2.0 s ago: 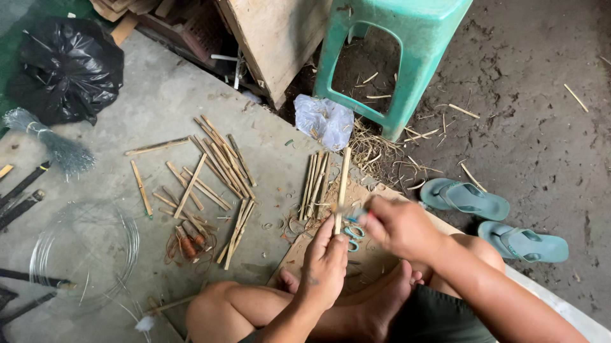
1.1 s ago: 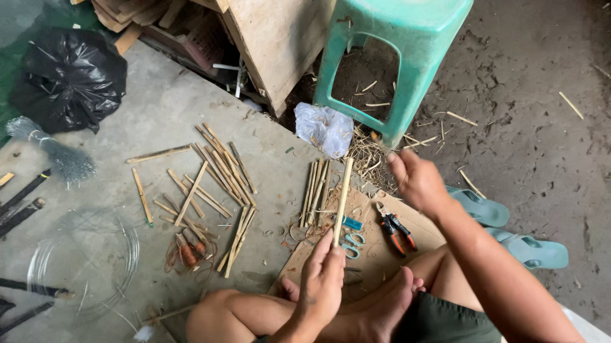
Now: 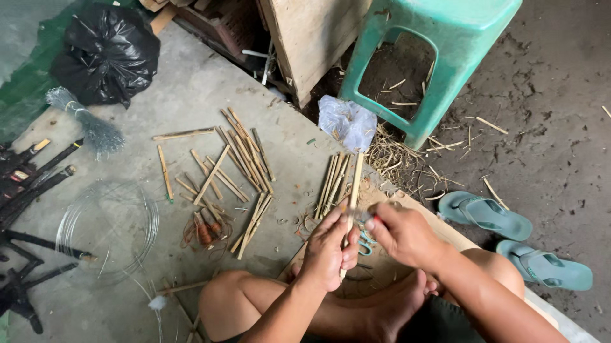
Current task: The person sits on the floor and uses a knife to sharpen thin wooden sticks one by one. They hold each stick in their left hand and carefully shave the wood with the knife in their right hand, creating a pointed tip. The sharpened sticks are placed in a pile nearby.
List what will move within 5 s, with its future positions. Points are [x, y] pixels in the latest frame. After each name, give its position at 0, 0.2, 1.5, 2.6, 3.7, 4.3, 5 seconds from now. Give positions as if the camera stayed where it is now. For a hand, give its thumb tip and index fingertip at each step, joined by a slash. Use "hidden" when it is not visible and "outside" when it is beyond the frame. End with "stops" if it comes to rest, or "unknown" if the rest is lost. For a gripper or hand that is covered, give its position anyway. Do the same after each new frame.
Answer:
red utility knife: [368, 218] [367, 224] [372, 216] [374, 212] [381, 203] [399, 173] [421, 171]
thin wooden stick: [352, 212] [350, 211] [355, 216] [355, 224] [359, 226] [367, 236] [381, 243]
left hand: [344, 222]/[352, 201] [345, 223]/[349, 203] [347, 229]/[357, 215] [349, 235]/[356, 214] [351, 241]/[360, 220] [352, 254]/[360, 234] [367, 270]/[376, 245]
right hand: [368, 223]/[378, 219] [363, 232]/[373, 224] [369, 224]/[385, 221] [372, 219]/[386, 214] [378, 211]/[392, 207] [398, 180]/[407, 178] [412, 171]/[420, 185]

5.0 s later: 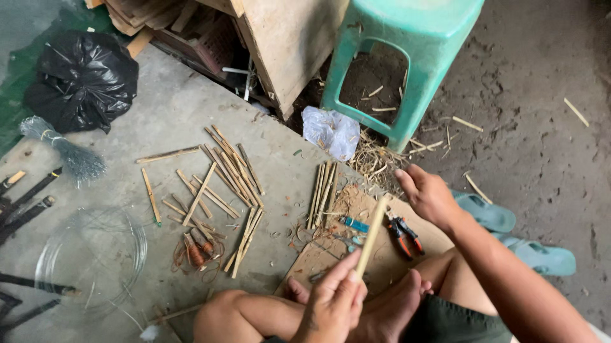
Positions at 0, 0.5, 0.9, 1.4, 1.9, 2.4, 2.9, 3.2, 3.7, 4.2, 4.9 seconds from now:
red utility knife: [403, 170] [431, 161] [415, 168] [382, 198] [407, 216] [399, 213] [399, 210] [397, 212] [396, 212] [396, 212] [392, 216]
thin wooden stick: [368, 243] [374, 214] [358, 213] [336, 232] [285, 194] [308, 182] [300, 161] [304, 163] [287, 172] stops
bunch of shaved wooden sticks: [323, 194] [323, 194] [323, 194] [323, 194] [323, 194] [323, 194] [323, 194] [323, 194] [318, 184] [312, 177] [305, 169]
left hand: [356, 271]/[364, 246] [348, 257]/[349, 265] [350, 251]/[350, 259] [347, 258]/[339, 243] [290, 217]/[288, 216] [306, 208]/[297, 208] [294, 182]/[288, 185] [316, 199]/[305, 197] [306, 190]/[304, 194] [320, 192]/[297, 184] [311, 192]/[295, 177]
right hand: [394, 170]/[403, 183] [410, 159]/[411, 161] [387, 173]/[389, 167] [360, 205]/[362, 199] [394, 208]/[393, 210] [386, 209]/[383, 212] [387, 207]/[384, 211] [385, 208]/[382, 213] [385, 208]/[381, 213] [383, 207]/[378, 212] [378, 213]/[375, 216]

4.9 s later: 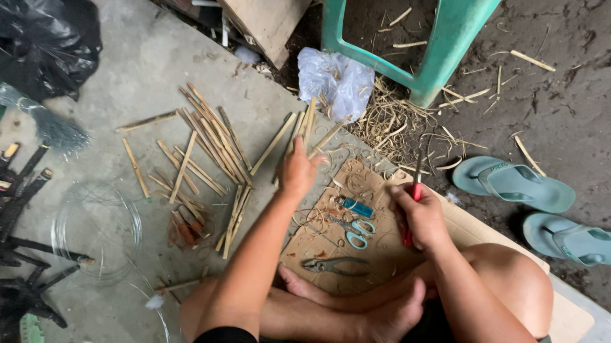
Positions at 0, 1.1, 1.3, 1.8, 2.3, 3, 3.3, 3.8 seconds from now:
red utility knife: [414, 195] [368, 220] [373, 221] [380, 192] [414, 200] [471, 263] [493, 288] [527, 325]
bunch of shaved wooden sticks: [305, 138] [307, 145] [299, 152] [301, 144] [300, 143] [294, 145] [301, 149] [321, 136]
teal lighter: [357, 207] [359, 207] [370, 199] [379, 197] [389, 195] [456, 251] [480, 272] [517, 303]
light blue scissors: [355, 231] [355, 231] [355, 231] [355, 231] [355, 231] [355, 231] [355, 231] [347, 215]
left hand: [319, 158]/[301, 141] [320, 160]/[303, 137] [315, 166]/[314, 157] [315, 153]/[307, 151] [306, 154]/[300, 148] [307, 164]/[306, 157] [319, 155]/[320, 154] [346, 203]/[324, 177]
right hand: [396, 191]/[393, 193] [370, 224]/[376, 216] [380, 226]/[383, 218] [377, 198]/[392, 193] [398, 205]/[400, 195] [554, 283]/[562, 280] [525, 289]/[533, 288] [510, 312]/[518, 311]

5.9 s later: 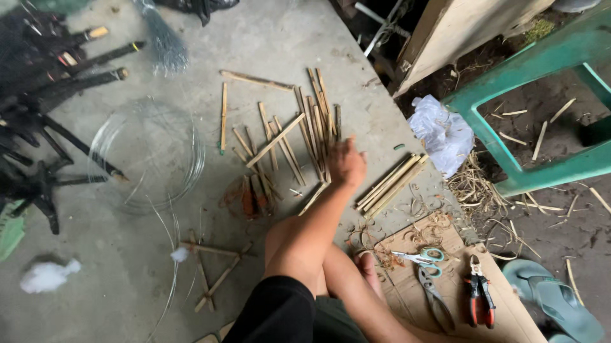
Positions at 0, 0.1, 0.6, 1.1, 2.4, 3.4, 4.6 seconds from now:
red utility knife: hidden hidden [501, 278] [527, 238] [480, 265] [515, 217] [470, 275]
thin wooden stick: hidden [323, 127] [395, 181] [495, 239] [466, 255] [473, 265] [456, 259]
left hand: [362, 156]/[346, 141] [344, 147]/[331, 135] [385, 208]/[388, 207] [466, 261]/[476, 264] [453, 281]/[465, 275] [459, 304]/[470, 285] [444, 274]/[459, 277]
right hand: [516, 308]/[511, 312] [521, 302]/[511, 305] [497, 260]/[488, 268] [507, 222]/[498, 231] [476, 276]/[500, 279] [513, 224]/[527, 231] [462, 283]/[484, 281]

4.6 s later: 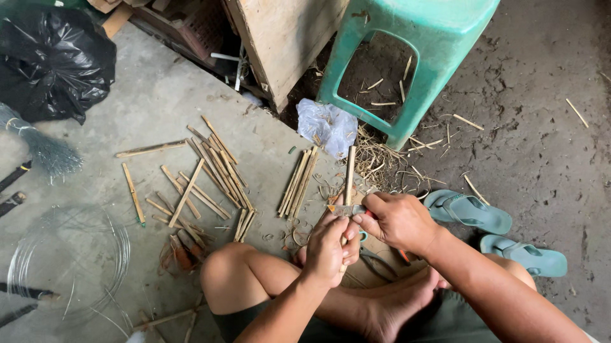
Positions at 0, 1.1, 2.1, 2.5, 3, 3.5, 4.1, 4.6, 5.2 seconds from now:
red utility knife: [361, 211] [359, 213] [357, 203] [360, 179] [358, 209] [358, 198] [357, 218] [381, 166] [359, 216]
thin wooden stick: [347, 202] [345, 203] [345, 212] [346, 224] [342, 210] [346, 213] [345, 213] [368, 215] [349, 214]
left hand: [342, 217]/[353, 215] [341, 218]/[345, 192] [341, 227]/[346, 214] [346, 231]/[353, 221] [339, 221]/[347, 213] [344, 233]/[348, 208] [342, 225]/[350, 229] [365, 252]/[371, 224] [345, 226]/[353, 205]
right hand: [356, 219]/[372, 211] [359, 216]/[371, 211] [355, 214]/[369, 208] [364, 181]/[375, 179] [357, 213]/[371, 207] [359, 201]/[375, 199] [358, 225]/[373, 219] [383, 170]/[395, 171] [358, 224]/[373, 217]

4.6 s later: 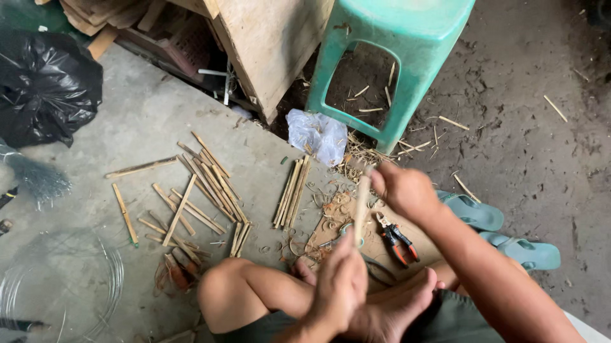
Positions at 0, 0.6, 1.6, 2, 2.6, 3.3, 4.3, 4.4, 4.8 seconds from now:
red utility knife: [368, 171] [352, 221] [355, 229] [351, 207] [372, 155] [354, 212] [379, 157] [370, 191] [359, 208]
thin wooden stick: [360, 219] [341, 219] [346, 228] [337, 226] [364, 238] [338, 226] [350, 235] [346, 225] [344, 229]
left hand: [359, 256]/[363, 228] [338, 232]/[345, 210] [342, 243]/[349, 227] [334, 241]/[337, 216] [353, 264]/[358, 237] [336, 242]/[340, 215] [347, 259]/[353, 245] [342, 250]/[346, 226] [342, 245]/[344, 218]
right hand: [371, 174]/[383, 174] [350, 228]/[365, 220] [355, 232]/[370, 224] [348, 216]/[365, 209] [374, 168]/[383, 169] [351, 219]/[369, 214] [377, 170]/[387, 171] [369, 197]/[382, 196] [358, 216]/[374, 211]

